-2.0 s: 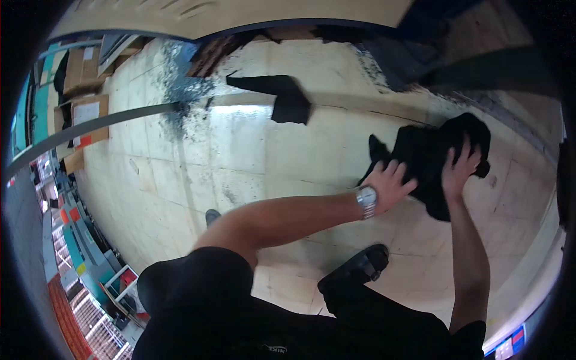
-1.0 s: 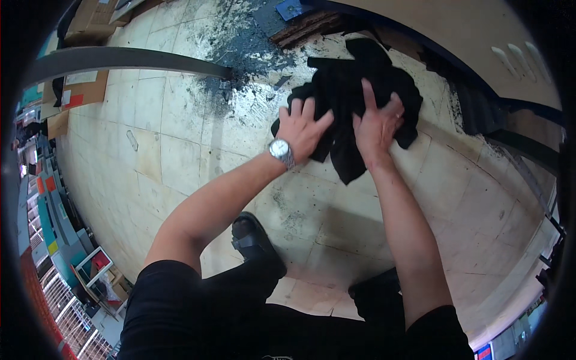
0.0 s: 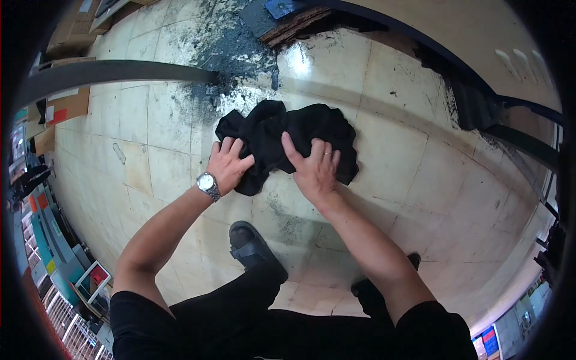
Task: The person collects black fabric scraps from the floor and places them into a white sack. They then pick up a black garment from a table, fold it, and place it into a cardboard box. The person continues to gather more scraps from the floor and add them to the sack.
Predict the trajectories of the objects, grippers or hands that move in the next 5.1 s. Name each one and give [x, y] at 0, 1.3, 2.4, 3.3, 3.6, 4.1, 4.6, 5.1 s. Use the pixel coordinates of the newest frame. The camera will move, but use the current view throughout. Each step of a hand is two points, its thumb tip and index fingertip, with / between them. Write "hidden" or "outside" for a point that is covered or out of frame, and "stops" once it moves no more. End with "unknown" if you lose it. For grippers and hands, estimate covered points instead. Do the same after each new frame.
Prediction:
bundle of black fabric scraps: [284, 139] [393, 73] [356, 117] [403, 119] [438, 139] [463, 184] [165, 301] [194, 204]
left hand: [242, 166]/[248, 161] [379, 84]/[383, 61] [342, 155]/[336, 137] [393, 156]/[393, 151] [438, 182]/[438, 177] [462, 239]/[474, 218] [188, 331]/[169, 316] [204, 260]/[188, 239]
right hand: [305, 160]/[284, 134] [410, 70]/[419, 46] [379, 148]/[382, 115] [428, 149]/[430, 122] [457, 175]/[464, 152] [491, 223]/[509, 202] [210, 324]/[160, 294] [255, 217]/[209, 136]

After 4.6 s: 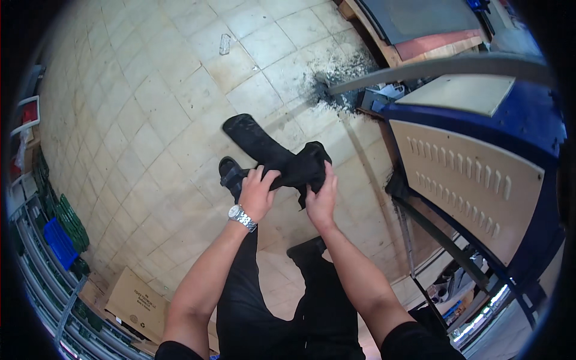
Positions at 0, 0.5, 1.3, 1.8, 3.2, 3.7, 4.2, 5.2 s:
bundle of black fabric scraps: [288, 165] [329, 142] [351, 82] [346, 85] [309, 120] [321, 118] [334, 128] [332, 121]
left hand: [277, 188]/[277, 174] [320, 161]/[317, 150] [349, 155]/[354, 144] [281, 165]/[284, 162] [286, 140]/[291, 136] [286, 99]/[290, 92] [302, 121]/[301, 115] [313, 134]/[314, 121]
right hand: [311, 185]/[327, 160] [347, 161]/[357, 138] [369, 55]/[362, 41] [354, 73]/[355, 61] [317, 126]/[321, 120] [331, 114]/[348, 105] [365, 126]/[367, 118] [340, 139]/[352, 133]

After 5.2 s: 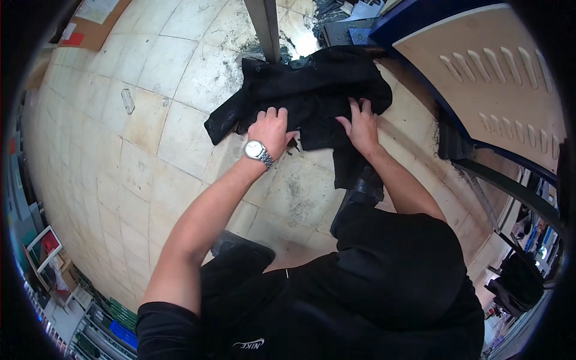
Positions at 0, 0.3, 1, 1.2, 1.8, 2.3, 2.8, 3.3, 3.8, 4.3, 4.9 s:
bundle of black fabric scraps: [311, 97] [302, 102] [304, 56] [303, 57] [304, 91] [312, 98] [316, 103] [302, 80] [306, 94] [290, 83] [310, 99]
left hand: [293, 134]/[282, 114] [276, 134]/[275, 125] [278, 113]/[273, 105] [305, 84]/[297, 74] [182, 173]/[182, 169] [174, 188]/[176, 187] [184, 198]/[187, 198] [176, 186]/[178, 183] [190, 204]/[193, 203] [182, 182]/[185, 180] [196, 217]/[199, 216]
right hand: [340, 117]/[351, 98] [339, 121]/[338, 115] outside outside outside [369, 8]/[373, 9] [359, 16]/[373, 15] [302, 1]/outside [326, 9]/[337, 13] [292, 23]/[295, 6] outside

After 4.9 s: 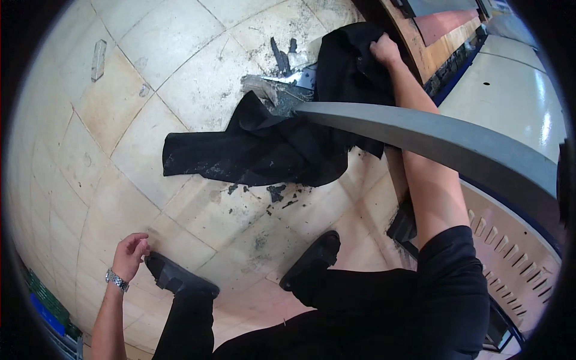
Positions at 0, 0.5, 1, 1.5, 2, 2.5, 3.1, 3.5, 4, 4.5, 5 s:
bundle of black fabric scraps: [297, 142] [291, 140] [282, 148] [277, 173] [221, 123] [250, 101] [217, 157] [262, 164] [265, 197] [261, 203] [290, 168]
left hand: [145, 242]/[147, 238] [157, 209]/[160, 202] [245, 175]/[240, 142] [236, 172]/[238, 163] [169, 81]/[174, 67] [280, 34]/[285, 29] [223, 119]/[232, 118] [260, 97]/[267, 90] [270, 155]/[277, 150] [251, 183]/[256, 154] [282, 131]/[290, 111]
right hand: [371, 42]/[381, 38] [352, 71]/[355, 59] [332, 97]/[330, 78] [305, 185]/[309, 172] [271, 75]/[277, 39] [294, 74]/[331, 68] [257, 151]/[260, 141] [332, 131]/[338, 105] [300, 153]/[304, 130] [295, 179]/[326, 159] [343, 145]/[349, 124]

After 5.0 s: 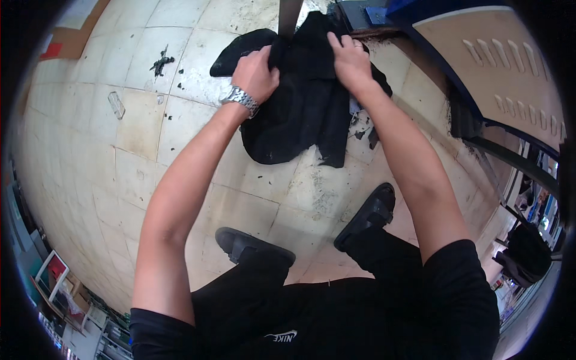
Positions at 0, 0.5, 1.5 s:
bundle of black fabric scraps: [304, 94] [299, 116] [192, 109]
left hand: [273, 66]/[270, 49] [258, 94]/[267, 76] [146, 124]/[141, 96]
right hand: [342, 54]/[332, 33] [350, 80]/[348, 58] [267, 62]/[238, 40]

